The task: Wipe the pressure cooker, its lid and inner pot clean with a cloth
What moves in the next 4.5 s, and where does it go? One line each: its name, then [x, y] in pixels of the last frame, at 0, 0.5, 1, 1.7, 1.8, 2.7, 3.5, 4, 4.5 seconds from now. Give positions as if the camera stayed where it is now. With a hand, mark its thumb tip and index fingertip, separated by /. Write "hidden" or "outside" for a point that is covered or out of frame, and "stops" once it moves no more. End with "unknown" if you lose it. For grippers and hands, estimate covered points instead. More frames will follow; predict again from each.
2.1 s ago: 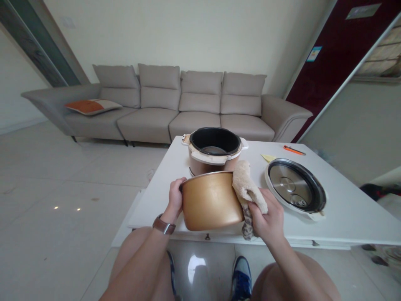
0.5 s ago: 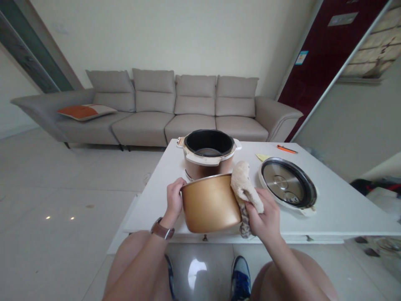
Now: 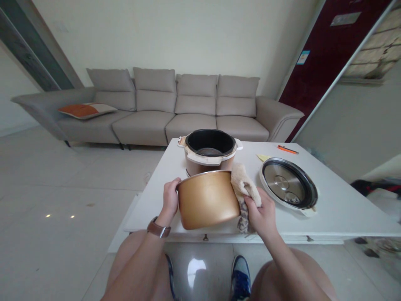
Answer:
gold inner pot: [208, 200] [205, 201] [203, 206] [209, 203] [207, 202] [202, 204] [209, 204] [208, 201] [206, 202]
beige patterned cloth: [243, 191] [239, 193] [239, 195] [243, 194] [241, 193] [239, 199] [243, 197] stops
right hand: [246, 195]/[241, 195] [242, 199]/[237, 196] [243, 201]/[237, 199] [246, 201]/[241, 197] [245, 200]/[239, 197] [243, 201]/[238, 202] [247, 204]/[242, 203] [248, 200]/[242, 201] [246, 201]/[241, 201]

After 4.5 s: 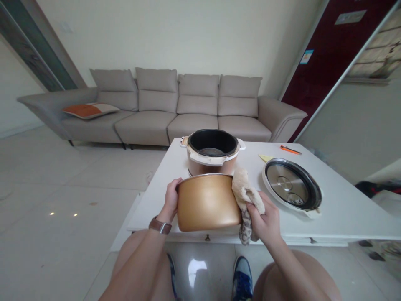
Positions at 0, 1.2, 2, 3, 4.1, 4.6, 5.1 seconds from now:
gold inner pot: [208, 202] [207, 199] [206, 199] [205, 197] [214, 223] [249, 214] [262, 202]
beige patterned cloth: [246, 198] [244, 198] [243, 202] [245, 206] [292, 206] [368, 220] [381, 224]
left hand: [181, 178]/[182, 186] [180, 177]/[179, 185] [179, 178]/[179, 183] [178, 178]/[177, 184] [185, 200]/[178, 219] [243, 217]/[232, 232] [256, 210]/[248, 221]
right hand: [249, 202]/[244, 201] [248, 205]/[242, 203] [247, 204]/[241, 204] [247, 195]/[245, 201] [310, 202]/[302, 204] [393, 231]/[386, 227] [368, 212]/[364, 205]

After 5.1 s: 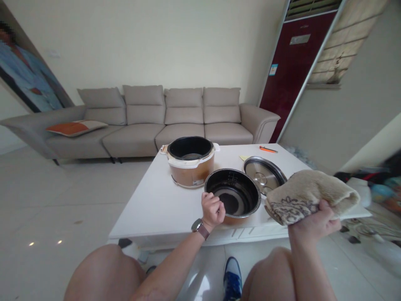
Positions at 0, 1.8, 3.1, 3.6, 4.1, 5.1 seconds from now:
beige patterned cloth: [310, 198] [287, 196] [198, 143] [160, 140] [158, 175] [166, 172]
white and copper pressure cooker body: [190, 161] [181, 168] [161, 182] [161, 182] [160, 182] [154, 182]
left hand: [224, 203]/[219, 214] [157, 170]/[156, 167] [159, 235]/[160, 238] [117, 169]/[119, 170] [128, 170]/[128, 176] [122, 172]/[123, 178]
right hand: [300, 190]/[300, 186] [296, 197]/[293, 194] [199, 132]/[207, 135] [159, 126]/[166, 132] [155, 173]/[157, 173] [161, 169]/[164, 171]

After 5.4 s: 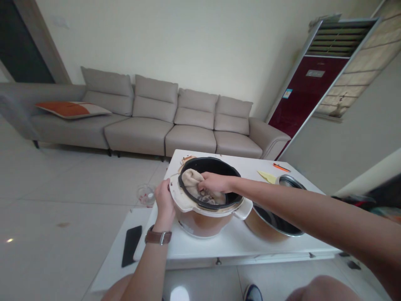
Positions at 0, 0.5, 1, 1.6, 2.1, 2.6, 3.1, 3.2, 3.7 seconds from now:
beige patterned cloth: [200, 187] [206, 192] [213, 193] [205, 190] [196, 177] [193, 180] [210, 191] [216, 189] [226, 193]
right hand: [199, 192]/[198, 191] [208, 196]/[202, 195] [216, 199]/[212, 201] [208, 197]/[202, 196] [197, 173]/[191, 168] [193, 177]/[187, 172] [216, 191]/[209, 191] [221, 188]/[215, 190] [233, 189]/[226, 193]

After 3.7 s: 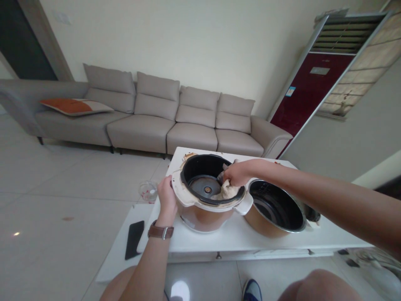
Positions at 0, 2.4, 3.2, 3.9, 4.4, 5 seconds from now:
beige patterned cloth: [227, 188] hidden [198, 177] [204, 183] [204, 185] [206, 187]

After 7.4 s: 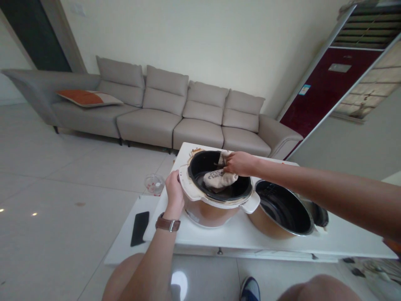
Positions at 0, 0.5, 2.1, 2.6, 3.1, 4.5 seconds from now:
beige patterned cloth: [221, 175] [220, 176] [223, 165] [225, 161] [230, 178] [242, 182]
white and copper pressure cooker body: [217, 189] [217, 188] [217, 194] [217, 205] [217, 205] [210, 186]
left hand: [179, 172]/[181, 177] [179, 172]/[181, 177] [178, 168]/[178, 172] [190, 156]/[205, 155] [194, 167]/[218, 156] [239, 189]/[235, 195]
right hand: [229, 169]/[228, 173] [234, 166]/[227, 166] [231, 158]/[223, 160] [238, 157]/[226, 159] [249, 158]/[242, 164] [262, 197]/[252, 204]

